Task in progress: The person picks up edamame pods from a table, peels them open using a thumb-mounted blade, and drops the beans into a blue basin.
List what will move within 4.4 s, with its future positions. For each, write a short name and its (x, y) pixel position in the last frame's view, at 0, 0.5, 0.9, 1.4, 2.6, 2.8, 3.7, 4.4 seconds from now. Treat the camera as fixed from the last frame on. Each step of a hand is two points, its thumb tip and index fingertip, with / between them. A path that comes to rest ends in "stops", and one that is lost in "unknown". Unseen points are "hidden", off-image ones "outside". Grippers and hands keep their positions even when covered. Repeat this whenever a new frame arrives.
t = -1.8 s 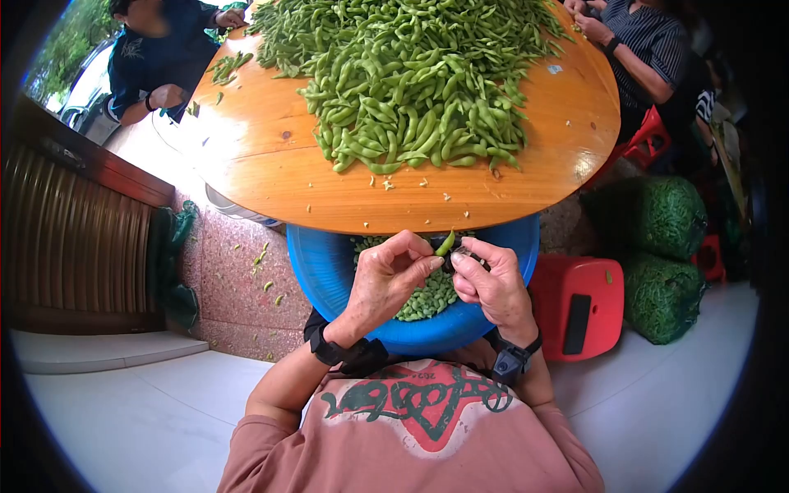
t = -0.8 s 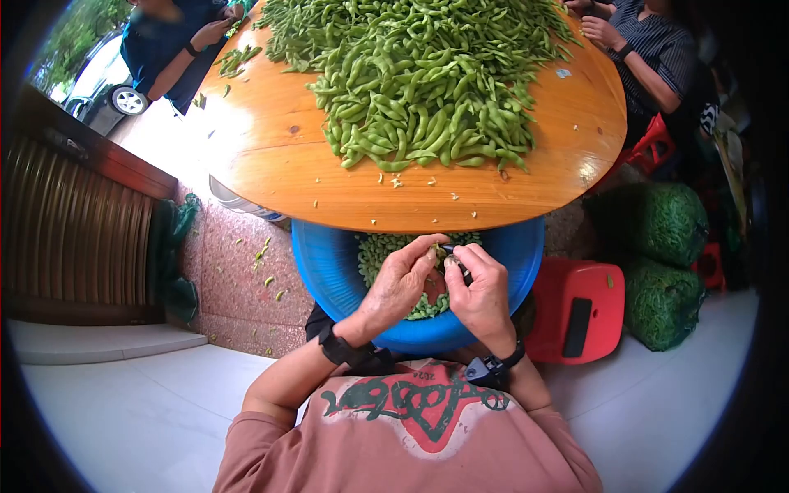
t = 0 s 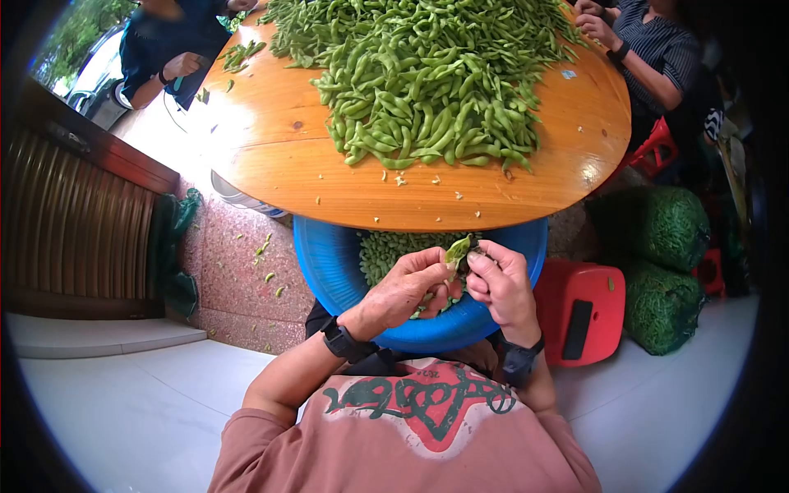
black pod-shelling tool: (471, 253) (581, 281) (498, 236) (471, 260) (465, 264) (461, 257) (454, 259) (458, 252)
green edamame pod: hidden hidden (425, 196) (450, 256) (446, 263) (449, 257) (436, 257) (441, 256)
left hand: (450, 262)/(458, 272) (393, 175)/(398, 166) (417, 205)/(412, 197) (446, 259)/(443, 256) (446, 279)/(434, 275) (441, 265)/(433, 252) (432, 255)/(431, 280) (440, 258)/(450, 259)
right hand: (470, 258)/(460, 259) (579, 285)/(577, 276) (491, 246)/(485, 236) (463, 269)/(454, 264) (456, 273)/(447, 270) (457, 264)/(453, 266) (449, 259)/(448, 253) (458, 261)/(457, 250)

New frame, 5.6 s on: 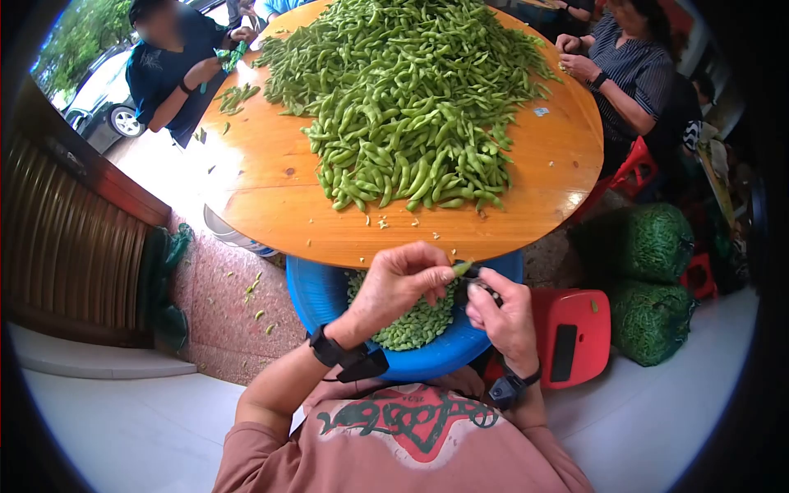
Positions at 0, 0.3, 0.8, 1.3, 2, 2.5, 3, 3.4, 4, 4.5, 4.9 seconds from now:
black pod-shelling tool: (477, 280) (456, 278) (455, 282) (447, 287) (455, 299) (453, 306) (450, 290) (452, 287) (542, 287) (459, 259) (463, 272)
green edamame pod: (460, 269) (446, 270) (446, 277) (441, 290) (439, 293) (434, 299) (433, 285) (431, 284) hidden hidden hidden
green edamame pod: hidden hidden hidden hidden hidden hidden hidden hidden hidden (441, 250) (445, 270)
left hand: (449, 271)/(450, 270) (437, 275)/(435, 273) (435, 284)/(426, 272) (425, 287)/(430, 278) (424, 303)/(436, 284) (429, 304)/(424, 303) (426, 286)/(436, 284) (424, 292)/(438, 281) (418, 196)/(413, 190) (432, 271)/(427, 264) (433, 283)/(427, 279)
right hand: (470, 288)/(460, 281) (451, 288)/(440, 280) (449, 293)/(443, 292) (452, 294)/(443, 291) (444, 303)/(442, 299) (440, 311)/(434, 311) (440, 300)/(440, 296) (442, 294)/(442, 289) (543, 290)/(544, 289) (460, 263)/(448, 257) (455, 276)/(445, 272)

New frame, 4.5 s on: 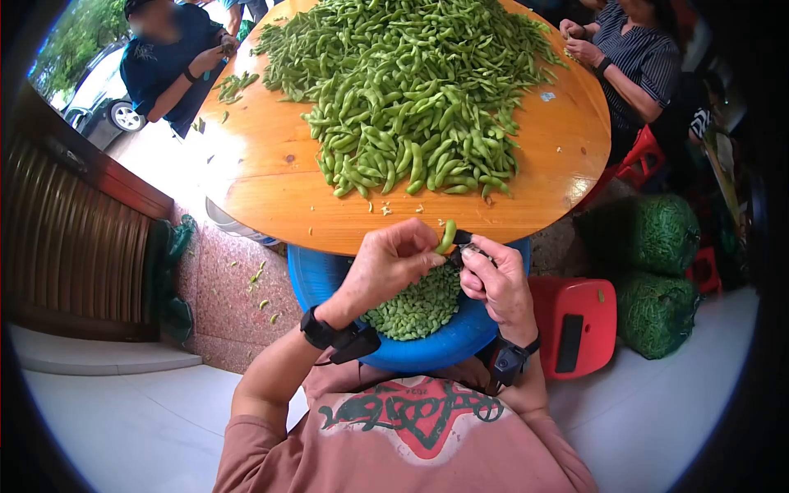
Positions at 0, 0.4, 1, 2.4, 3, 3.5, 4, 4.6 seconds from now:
black pod-shelling tool: (465, 246) (469, 260) (462, 286) (469, 275) (451, 284) (450, 291) (451, 272) (553, 279)
green edamame pod: (446, 238) (450, 258) (442, 278) (433, 290) (436, 289) (434, 294) (434, 276) hidden
left hand: (437, 259)/(432, 253) (438, 272)/(432, 267) (445, 282)/(438, 268) (439, 295)/(444, 290) (430, 292)/(431, 297) (440, 300)/(418, 302) (423, 286)/(429, 283) (416, 190)/(407, 183)
right hand: (466, 252)/(454, 245) (461, 265)/(451, 261) (450, 291)/(446, 280) (455, 281)/(455, 280) (446, 293)/(441, 290) (444, 299)/(441, 303) (445, 280)/(445, 275) (554, 281)/(555, 277)

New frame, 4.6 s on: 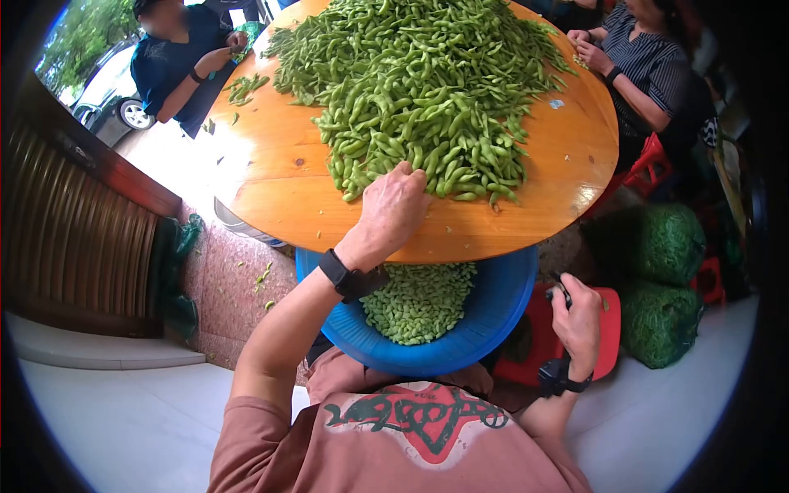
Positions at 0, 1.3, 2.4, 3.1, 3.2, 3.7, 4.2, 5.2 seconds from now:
black pod-shelling tool: (557, 287) (450, 198) (456, 190) (465, 189) (467, 193) (448, 190) (488, 147) (451, 187)
green edamame pod: hidden (434, 194) (439, 184) (446, 189) (447, 194) (430, 189) (466, 142) hidden
left hand: (424, 196)/(416, 190) (442, 200)/(434, 193) (443, 182)/(448, 191) (436, 176)/(444, 207) (440, 179)/(446, 205) (433, 194)/(436, 203) (448, 291)/(463, 287) (436, 176)/(430, 177)
right hand: (558, 290)/(560, 286) (444, 204)/(433, 204) (452, 196)/(452, 185) (458, 192)/(456, 198) (457, 200)/(457, 202) (446, 194)/(443, 186) (480, 149)/(478, 151) (447, 186)/(439, 190)

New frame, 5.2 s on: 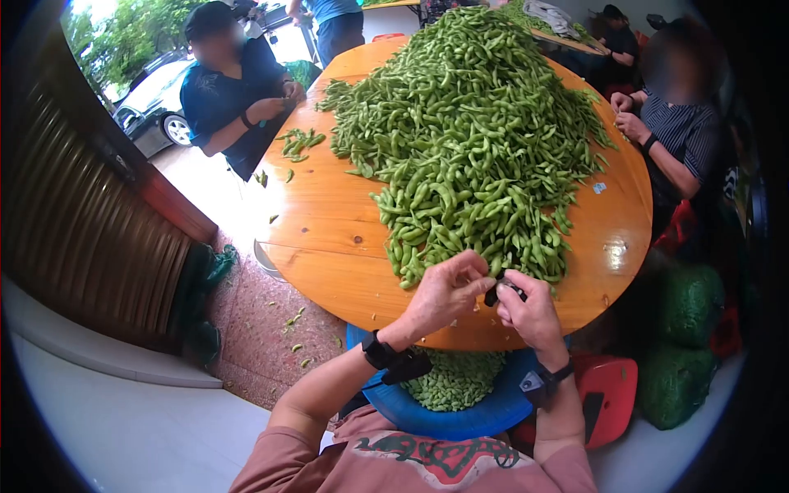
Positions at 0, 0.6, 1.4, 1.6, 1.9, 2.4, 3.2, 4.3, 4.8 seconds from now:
black pod-shelling tool: (503, 288) (502, 279) (502, 286) (504, 288) (504, 288) (503, 299) (513, 276) (517, 293) (511, 303)
green edamame pod: (494, 270) (490, 276) (491, 283) (495, 282) (491, 283) (495, 301) (489, 276) (499, 298) (496, 299)
left hand: (492, 279)/(485, 278) (485, 287)/(479, 284) (484, 290)/(478, 291) (487, 297)/(482, 297) (486, 293)/(480, 293) (484, 301)/(483, 294) (480, 277)/(485, 270) (497, 305)/(495, 302) (495, 310)/(481, 302)
right hand: (500, 287)/(492, 290) (503, 283)/(494, 281) (500, 288)/(492, 288) (502, 290)/(494, 291) (501, 293)/(491, 288) (506, 297)/(496, 295) (518, 282)/(506, 271) (514, 295)/(502, 292) (507, 311)/(497, 305)

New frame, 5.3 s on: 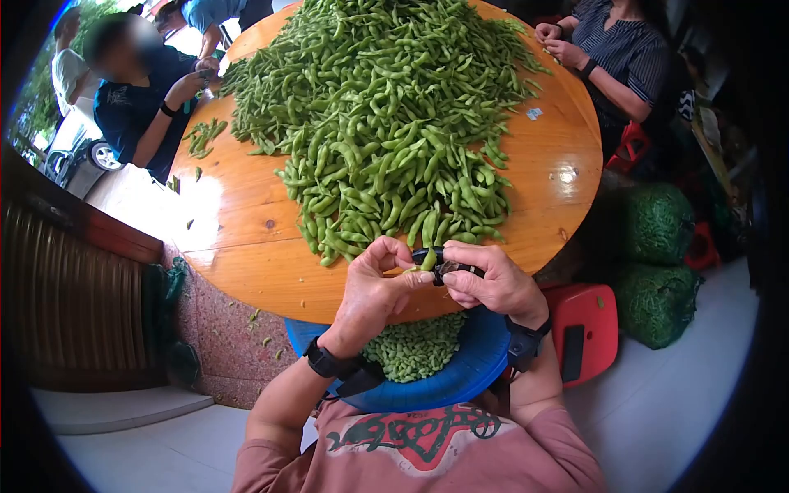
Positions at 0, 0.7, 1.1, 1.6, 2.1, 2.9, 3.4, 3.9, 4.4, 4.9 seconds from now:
black pod-shelling tool: (449, 265) (450, 263) (449, 268) (443, 273) (466, 267) (446, 267) (441, 272) (452, 268) (451, 268) (513, 253)
green edamame pod: (428, 260) (429, 264) (427, 266) (423, 271) (426, 272) (426, 298) (426, 293) (432, 295) (428, 294) (484, 286)
left hand: (428, 273)/(406, 261) (433, 274)/(410, 264) (430, 277)/(410, 265) (437, 276)/(422, 269) (426, 274)/(435, 263) (426, 284)/(438, 298) (426, 290)/(437, 279) (432, 306)/(443, 295) (433, 299)/(435, 294) (432, 345)/(445, 346)
right hand: (445, 280)/(433, 272) (442, 271)/(433, 264) (441, 281)/(435, 273) (437, 278)/(430, 273) (454, 273)/(460, 262) (440, 280)/(431, 257) (436, 279)/(430, 261) (446, 276)/(435, 257) (442, 284)/(432, 262) (505, 266)/(498, 245)

